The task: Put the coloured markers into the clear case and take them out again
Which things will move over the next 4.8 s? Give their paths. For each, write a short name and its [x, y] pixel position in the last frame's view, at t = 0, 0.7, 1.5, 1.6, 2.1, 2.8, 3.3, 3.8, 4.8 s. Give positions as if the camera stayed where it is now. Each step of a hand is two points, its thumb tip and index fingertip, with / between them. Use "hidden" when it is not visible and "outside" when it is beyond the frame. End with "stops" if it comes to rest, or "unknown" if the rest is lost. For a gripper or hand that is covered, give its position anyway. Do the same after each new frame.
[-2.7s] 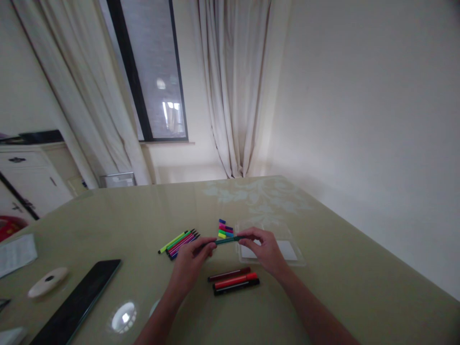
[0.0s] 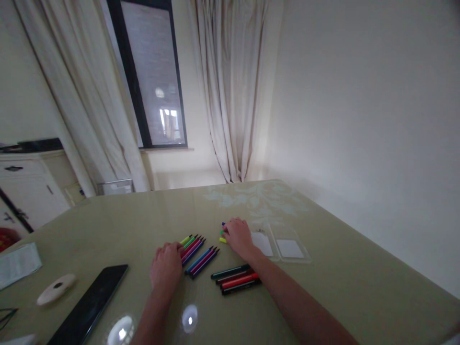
bright green marker: [185, 245] [225, 242] [231, 251] [232, 257] [228, 262] stops
yellow marker: [180, 242] [180, 242] [180, 242] [180, 242] [181, 244] [223, 242] [231, 244] [232, 258] [232, 269]
bright green marker cap: hidden [247, 231] [241, 247] [241, 254] [242, 255] stops
yellow marker cap: [223, 241] [223, 241] [223, 241] [223, 241] [225, 243] [247, 235] [246, 239] [244, 248] [245, 264]
left hand: [180, 247]/[182, 250] [219, 246]/[222, 244] [225, 253]/[229, 252] [227, 258]/[230, 258] [177, 242]/[176, 240] [218, 246]/[219, 245] [223, 249]/[224, 248] [209, 242]/[211, 243] [201, 255]/[199, 252]
right hand: [225, 233]/[225, 233] [247, 232]/[245, 231] [239, 248]/[239, 248] [238, 247]/[238, 251] [224, 243]/[224, 242] [243, 237]/[242, 235] [242, 242]/[240, 240] [241, 251]/[240, 251] [236, 243]/[235, 244]

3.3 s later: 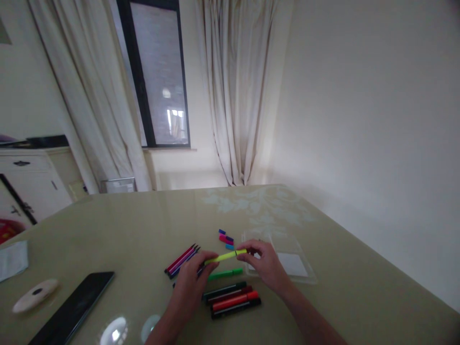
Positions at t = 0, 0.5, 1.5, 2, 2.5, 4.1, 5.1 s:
yellow marker: [225, 257] [225, 273] [225, 285] stops
light blue marker: [183, 278] [183, 278] [183, 278] [193, 262] [215, 257] [224, 281] [224, 281]
dark blue marker: [185, 263] hidden hidden hidden hidden [195, 256] [219, 257]
yellow marker cap: [241, 252] [240, 262] [241, 279] stops
light blue marker cap: [229, 247] [229, 247] [229, 247] [233, 252] [237, 245] [239, 274] [239, 274]
dark blue marker cap: [222, 232] [222, 232] [222, 232] [222, 232] [222, 232] [222, 231] [236, 250]
left hand: [217, 261]/[218, 259] [202, 252]/[205, 253] [193, 264]/[192, 261] [185, 263]/[189, 261] [212, 258]/[215, 256] [200, 255]/[205, 254] [214, 260]/[215, 259]
right hand: [237, 255]/[236, 252] [237, 264]/[235, 264] [232, 254]/[231, 254] [235, 255]/[231, 255] [239, 247]/[234, 243] [223, 228]/[223, 233] [237, 251]/[233, 248]

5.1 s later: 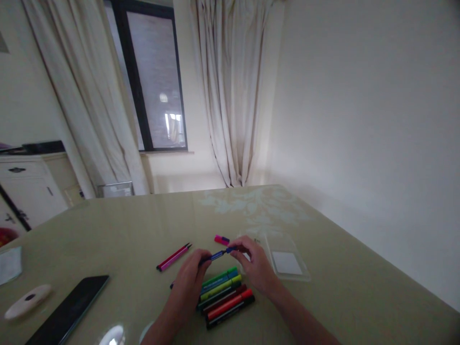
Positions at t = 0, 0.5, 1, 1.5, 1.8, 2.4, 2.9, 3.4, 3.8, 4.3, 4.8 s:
dark blue marker: [213, 257] [219, 261] [220, 290] stops
purple marker: hidden hidden [198, 262] [199, 262] [207, 254] [216, 257] [218, 261] [217, 279] [217, 296] stops
magenta marker: [176, 272] [176, 272] [176, 272] [176, 272] [176, 272] [176, 272] [176, 272] [176, 272] [188, 258] [205, 256] [211, 261]
dark blue marker cap: [231, 249] [233, 256] [240, 275] [240, 275] hidden hidden hidden hidden hidden hidden hidden
purple marker cap: [226, 240] [226, 240] [226, 240] [227, 232] [233, 244] [233, 249] [232, 254] hidden hidden hidden hidden
magenta marker cap: [225, 243] [225, 243] [225, 243] [225, 243] [225, 243] [225, 243] [225, 243] [225, 243] [226, 250] [224, 248] [227, 254]
left hand: [209, 260]/[211, 259] [213, 262]/[215, 261] [204, 260]/[206, 265] [193, 262]/[194, 261] [206, 257]/[207, 258] [211, 262]/[211, 262] [213, 262]/[214, 265] [215, 265]/[217, 269] [194, 256]/[195, 259] [208, 257]/[206, 258] [212, 261]/[212, 265]
right hand: [231, 250]/[227, 248] [227, 259]/[225, 256] [230, 237]/[230, 241] [230, 233]/[230, 235] [235, 246]/[232, 244] [229, 252]/[224, 248] [229, 254]/[225, 253] [225, 244]/[226, 247] [225, 250]/[223, 249] [222, 248]/[220, 249] [221, 260]/[221, 259]

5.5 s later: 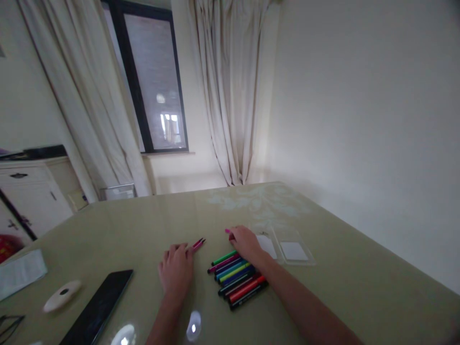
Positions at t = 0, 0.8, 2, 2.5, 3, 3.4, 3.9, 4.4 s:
red marker: [195, 245] [217, 245] [225, 247] stops
pink marker: [198, 246] [198, 246] [196, 250] [205, 241] [217, 241] [220, 239] [221, 241] [227, 248]
red marker cap: [231, 237] [236, 234] [235, 251] hidden hidden hidden hidden hidden
pink marker cap: [228, 231] [228, 231] [228, 231] [227, 228] [232, 234] [231, 234] [232, 236] [235, 243]
left hand: [189, 247]/[188, 245] [216, 248]/[215, 248] [194, 248]/[192, 245] [203, 242]/[205, 239] [214, 243]/[216, 243] [216, 242]/[219, 241] [217, 245]/[221, 243] [222, 250]/[225, 247]
right hand: [232, 239]/[229, 239] [235, 235]/[232, 232] [236, 245]/[233, 244] [226, 230]/[226, 231] [230, 236]/[227, 237] [230, 235]/[228, 236] [230, 236]/[229, 236] [253, 237]/[250, 231]

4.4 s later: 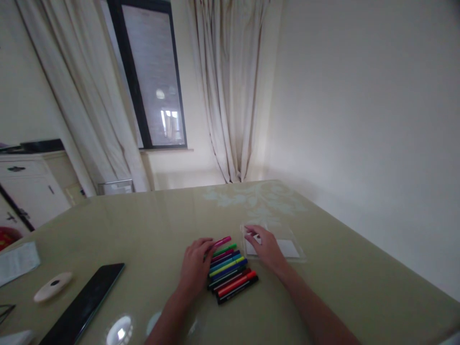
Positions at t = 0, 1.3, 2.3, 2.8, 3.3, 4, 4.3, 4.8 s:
black marker: [238, 290] [238, 290] [236, 289] [246, 279] [246, 278] [217, 278] [192, 297] hidden
orange marker: [236, 284] [236, 284] [237, 284] [247, 276] [248, 273] [226, 267] hidden hidden
bright green marker: [224, 251] [224, 251] [225, 247] [219, 251] [216, 249] [206, 247] [201, 247] [200, 246]
yellow marker: [227, 266] [227, 266] [230, 263] [239, 258] [235, 256] [212, 261] [201, 263] [199, 262]
light blue marker: [226, 263] [226, 263] [228, 259] hidden hidden hidden [199, 260] [197, 260]
red marker: [219, 242] [219, 242] [219, 242] [221, 239] [220, 237] [202, 236] stops
pink marker: [219, 243] [223, 243] [225, 242] [223, 244] [216, 243] [206, 241] [202, 240] [202, 240]
left hand: [215, 245]/[218, 242] [211, 231]/[216, 232] [211, 235]/[207, 230] [256, 274]/[234, 243] [240, 250]/[224, 235] [221, 245]/[206, 232] [243, 247]/[240, 234] [236, 247]/[234, 232]
right hand: [246, 233]/[244, 227] [245, 238]/[245, 241] [246, 235]/[245, 239] stops

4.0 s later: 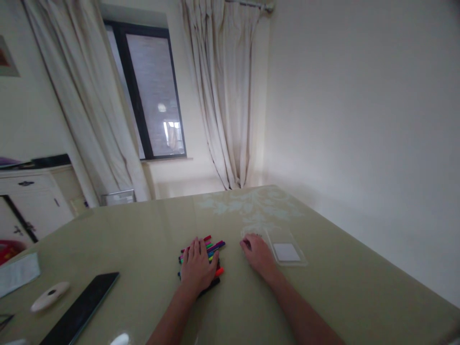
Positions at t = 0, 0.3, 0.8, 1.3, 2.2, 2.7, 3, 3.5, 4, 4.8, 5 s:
clear plastic case: [272, 248] [272, 248] [272, 248] [258, 250] [246, 259] [246, 260] [246, 260] [252, 263] stops
black marker: [210, 287] [183, 307] hidden hidden [193, 274] [216, 256] [218, 257] [232, 259] [228, 266] stops
orange marker: [216, 274] hidden hidden hidden [183, 269] [183, 269] [183, 269] [183, 269] [183, 269] [190, 264] [198, 269]
bright green marker: [199, 255] [194, 255] [193, 254] [174, 255] [176, 251] stops
yellow marker: [205, 269] [194, 271] [192, 271] [171, 268] [177, 263] [180, 260] stops
light blue marker: hidden [192, 268] [190, 268] [170, 266] [172, 261] [174, 258] stops
red marker: [196, 244] [199, 243] [199, 243] [192, 237] stops
pink marker: [200, 249] [196, 249] [196, 249] [189, 243] stops
left hand: [216, 253]/[201, 240] [237, 255]/[235, 241] [230, 255]/[229, 240] [208, 250]/[210, 236] [200, 268]/[199, 270] [219, 259]/[221, 256] [223, 262]/[221, 261] [232, 285]/[225, 259] [233, 290]/[231, 268] [197, 264]/[197, 268] [204, 268]/[203, 273]
right hand: [243, 242]/[243, 245] [243, 241]/[243, 245] [243, 242]/[243, 245] [228, 252]/[226, 250] [242, 248]/[240, 245] [230, 239]/[227, 239] [226, 244]/[226, 242] [234, 242]/[231, 242] [228, 251]/[228, 246] [232, 245]/[231, 249] [228, 248]/[228, 252]

